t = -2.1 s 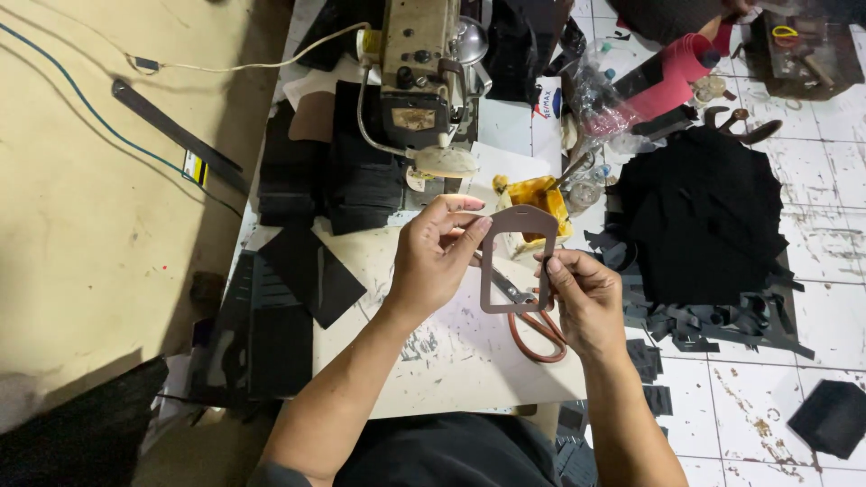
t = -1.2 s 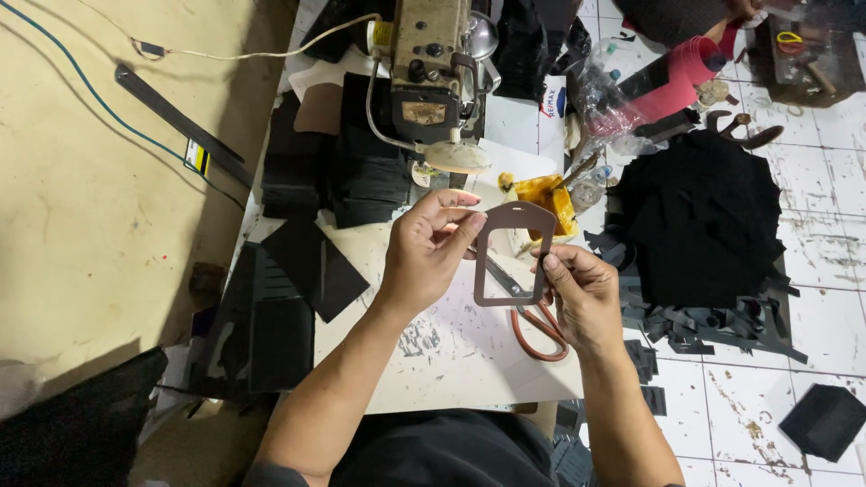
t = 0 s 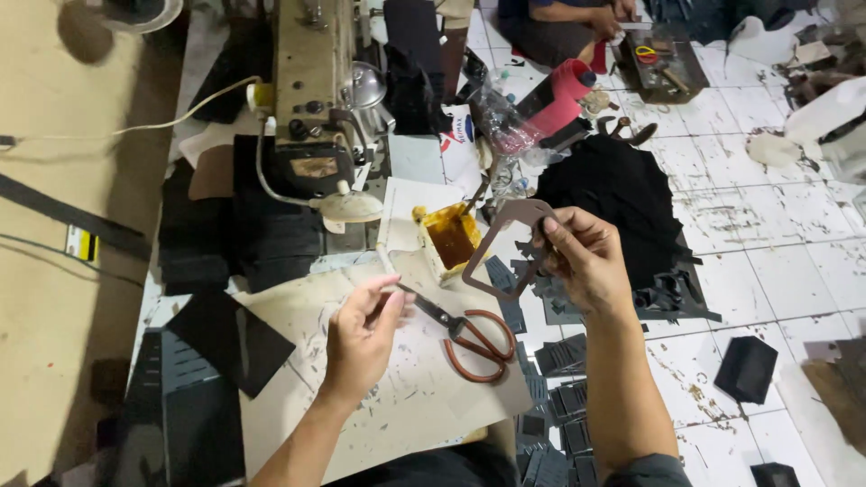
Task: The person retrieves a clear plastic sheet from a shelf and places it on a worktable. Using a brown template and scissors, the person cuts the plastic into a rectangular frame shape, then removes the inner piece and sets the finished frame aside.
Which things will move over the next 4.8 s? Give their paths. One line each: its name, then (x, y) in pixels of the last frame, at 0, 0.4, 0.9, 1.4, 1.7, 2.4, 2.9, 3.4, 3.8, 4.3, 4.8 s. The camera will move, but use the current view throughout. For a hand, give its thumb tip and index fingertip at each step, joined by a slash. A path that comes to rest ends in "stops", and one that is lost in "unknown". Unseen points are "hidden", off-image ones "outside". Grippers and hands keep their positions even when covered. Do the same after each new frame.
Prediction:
brown leather card-holder frame template: (510, 249) (583, 189) (582, 174) (591, 170) (606, 169) (618, 169) (608, 157) (433, 241) (376, 254) (365, 333) (371, 360)
left hand: (401, 302)/(400, 278) (406, 332)/(405, 316) (406, 340)/(397, 307) (399, 340)/(397, 314) (398, 340)/(395, 314) (399, 337)/(394, 308) (401, 333)/(396, 307) (373, 313)/(382, 297) (353, 328)/(355, 322) (349, 393)/(355, 393) (349, 410)/(360, 410)
right hand: (551, 221)/(545, 226) (616, 199)/(616, 199) (589, 194)/(598, 189) (589, 176)/(601, 173) (605, 168)/(614, 170) (621, 175)/(637, 176) (635, 166)/(635, 160) (450, 190)/(433, 181) (376, 197)/(358, 189) (362, 289)/(349, 283) (369, 319)/(362, 318)

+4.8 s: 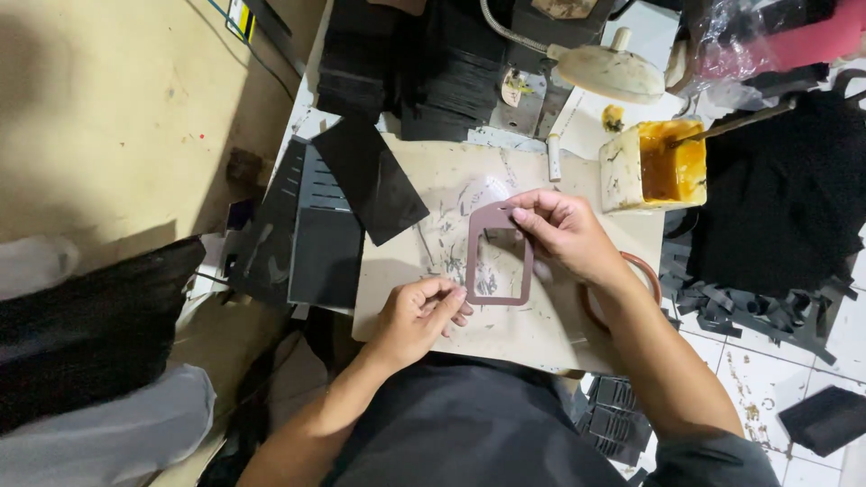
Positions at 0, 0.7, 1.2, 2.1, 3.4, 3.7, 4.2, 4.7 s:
brown leather card-holder frame template: (499, 254) (501, 256) (505, 254) (823, 190) (541, 220) (542, 220) (544, 220) (549, 188)
left hand: (461, 293)/(467, 297) (469, 295)/(471, 306) (468, 296)/(473, 305) (481, 272)/(482, 247) (495, 279)/(500, 285) (496, 279)/(501, 283) (496, 271)/(500, 281) (492, 240)/(497, 246)
right hand: (516, 211)/(506, 207) (515, 213)/(505, 210) (524, 213)/(514, 208) (863, 223)/outside (564, 180)/(546, 160) (567, 179)/(549, 162) (570, 176)/(555, 158) (581, 144)/(571, 126)

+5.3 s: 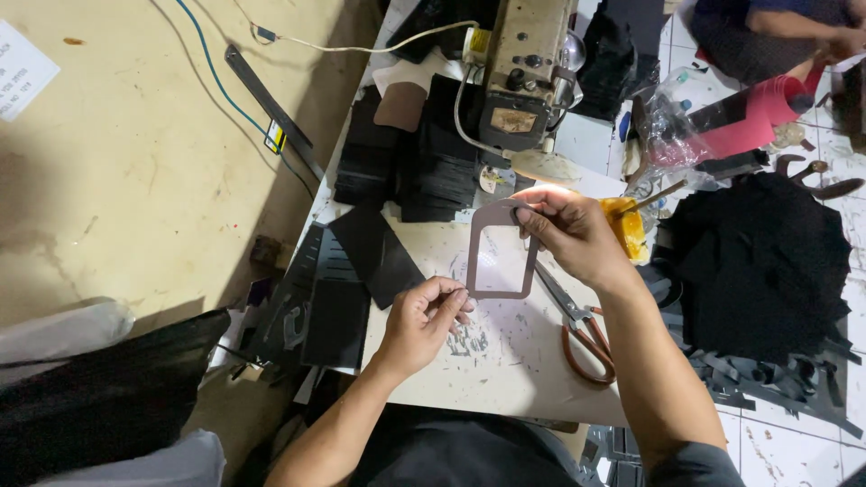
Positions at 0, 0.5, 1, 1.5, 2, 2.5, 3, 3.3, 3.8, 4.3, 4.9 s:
brown leather card-holder frame template: (503, 250) (501, 244) (500, 237) (500, 231) (503, 229) (502, 223) stops
left hand: (463, 294)/(468, 299) (452, 284)/(464, 288) (446, 286)/(457, 286) (468, 279)/(471, 279) (472, 264)/(474, 257) (474, 227)/(477, 220) stops
right hand: (521, 215)/(512, 203) (519, 201)/(507, 196) (519, 197)/(508, 191) (518, 190)/(506, 182) (531, 208)/(516, 197) (547, 209)/(523, 199) (556, 208)/(524, 196) stops

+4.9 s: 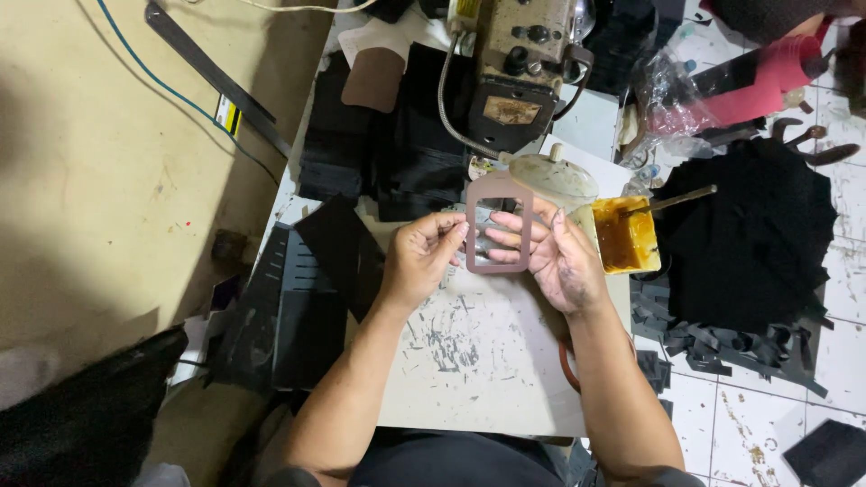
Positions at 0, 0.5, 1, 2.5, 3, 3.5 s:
brown leather card-holder frame template: (498, 223) (656, 279) (865, 204) hidden hidden hidden
left hand: (466, 231)/(467, 219) (516, 325)/(529, 305) (449, 362)/(451, 339) (524, 255)/(521, 224) (525, 253)/(516, 221) (518, 251)/(510, 220)
right hand: (565, 211)/(526, 196) (711, 274)/(714, 253) outside unknown

